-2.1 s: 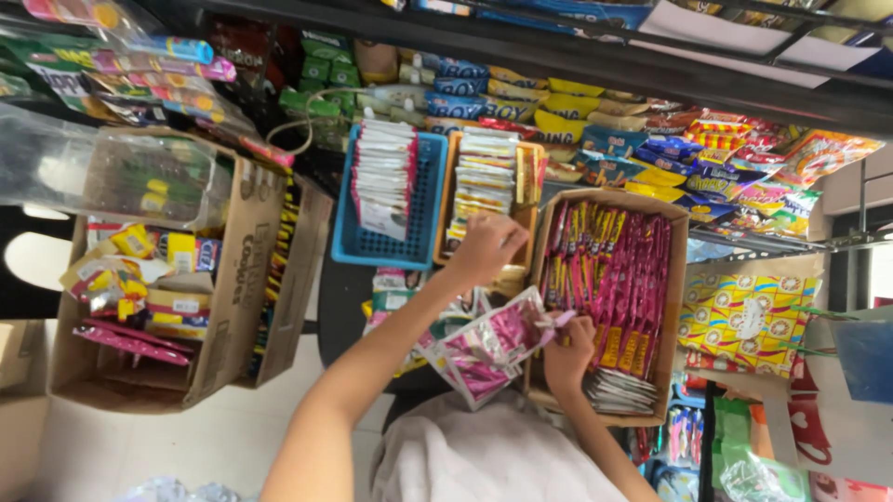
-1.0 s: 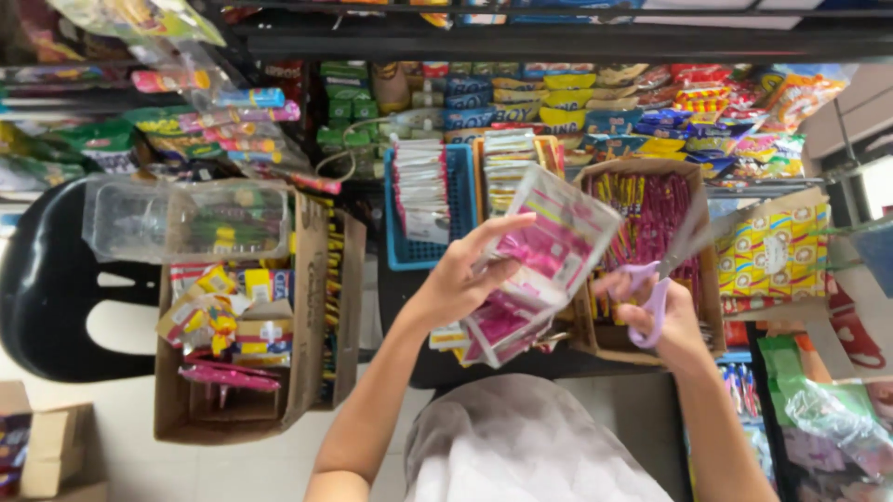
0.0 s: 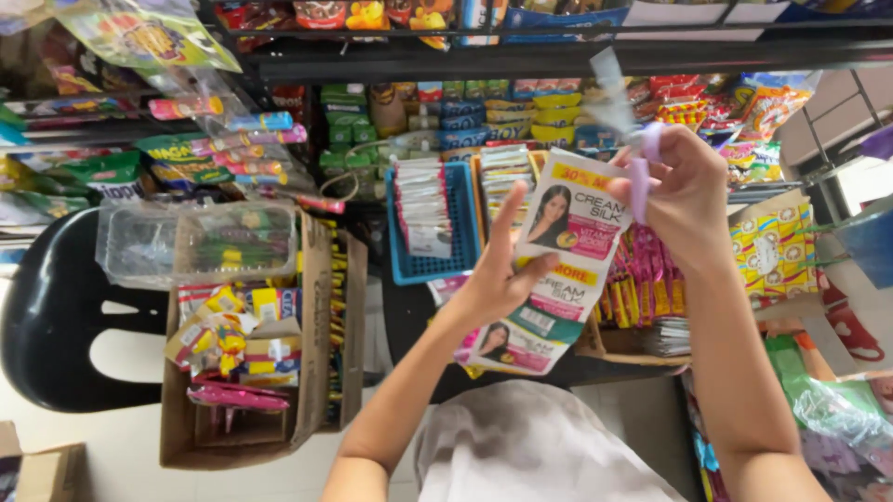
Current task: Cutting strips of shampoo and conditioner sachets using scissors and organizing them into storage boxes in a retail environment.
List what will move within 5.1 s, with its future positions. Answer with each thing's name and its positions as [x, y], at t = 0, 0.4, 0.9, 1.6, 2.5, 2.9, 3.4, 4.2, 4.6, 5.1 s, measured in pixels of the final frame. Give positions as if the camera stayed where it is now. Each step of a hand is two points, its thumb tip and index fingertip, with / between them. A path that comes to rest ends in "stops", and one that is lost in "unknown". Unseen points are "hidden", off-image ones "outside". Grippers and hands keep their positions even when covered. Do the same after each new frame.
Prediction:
purple-handled scissors: [632, 144] [649, 248] [635, 276] [633, 279] [629, 276] [624, 281] [616, 288] [608, 296] [607, 300] [600, 298]
strip of Cream Silk sachets: [551, 272] [508, 241] [529, 255] [529, 264] [534, 269] [540, 279] [545, 293] [554, 313] [560, 326] [571, 330]
single pink and white Cream Silk sachet: [575, 209] [518, 163] [553, 172] [556, 182] [566, 175] [577, 182] [591, 196] [599, 217] [608, 235] [625, 241]
left hand: [554, 257]/[515, 182] [514, 242]/[512, 180] [534, 263]/[542, 185] [537, 273]/[549, 194] [541, 273]/[552, 191] [545, 281]/[563, 201] [553, 295]/[578, 214] [561, 292]/[575, 223] [571, 301]/[590, 233] [584, 305]/[605, 242]
right hand: [605, 180]/[637, 156] [655, 300]/[644, 267] [672, 335]/[673, 318] [664, 330]/[675, 313] [656, 322]/[680, 307] [650, 327]/[662, 319] [640, 333]/[649, 319] [635, 345]/[655, 326] [633, 344]/[621, 330] [624, 333]/[606, 303]

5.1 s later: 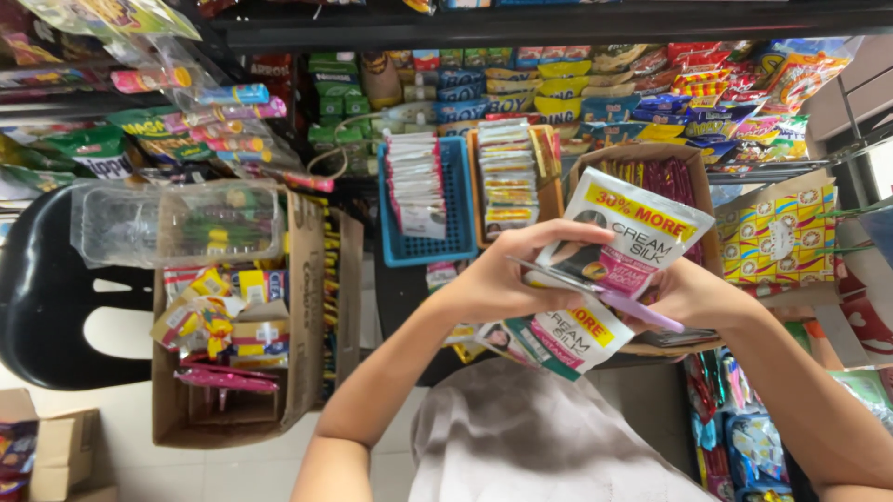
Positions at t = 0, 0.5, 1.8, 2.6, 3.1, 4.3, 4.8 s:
purple-handled scissors: [600, 291] [673, 182] [501, 230] [621, 179] [664, 138] [751, 100] [617, 244]
strip of Cream Silk sachets: [565, 329] [546, 340] [519, 348] [539, 266] [558, 239] [600, 198] [500, 188]
single pink and white Cream Silk sachet: [628, 237] [607, 283] hidden hidden hidden hidden hidden
left hand: [581, 303]/[607, 237] [568, 307]/[591, 267] [539, 309]/[550, 284] [533, 234]/[508, 163] [550, 245]/[550, 233] [575, 248]/[577, 199] [498, 205]/[487, 161]
right hand: [623, 329]/[606, 297] [651, 252]/[642, 226] [510, 233]/[502, 223] [577, 236]/[592, 218] [608, 205]/[621, 187] [648, 151]/[676, 134] [624, 299]/[612, 271]

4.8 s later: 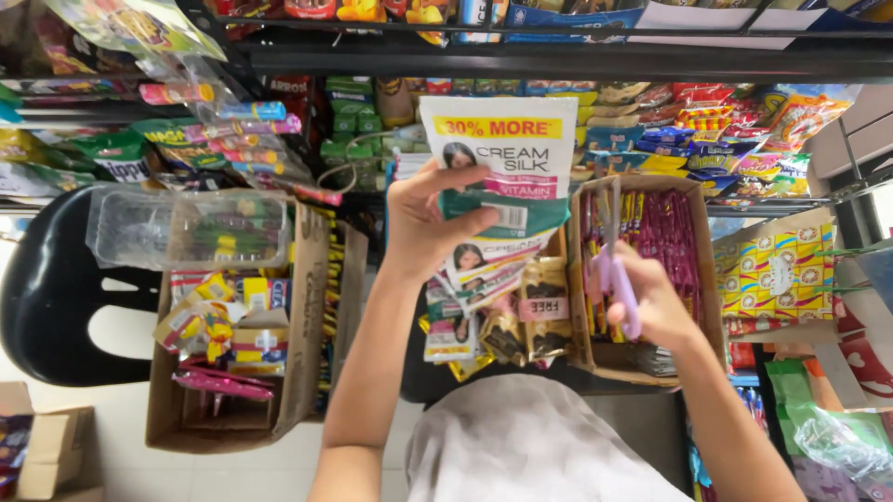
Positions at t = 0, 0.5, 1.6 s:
purple-handled scissors: [613, 262] [579, 287] [578, 285]
right hand: [616, 315]/[607, 288] [555, 345]/[569, 280] [551, 304]/[570, 278]

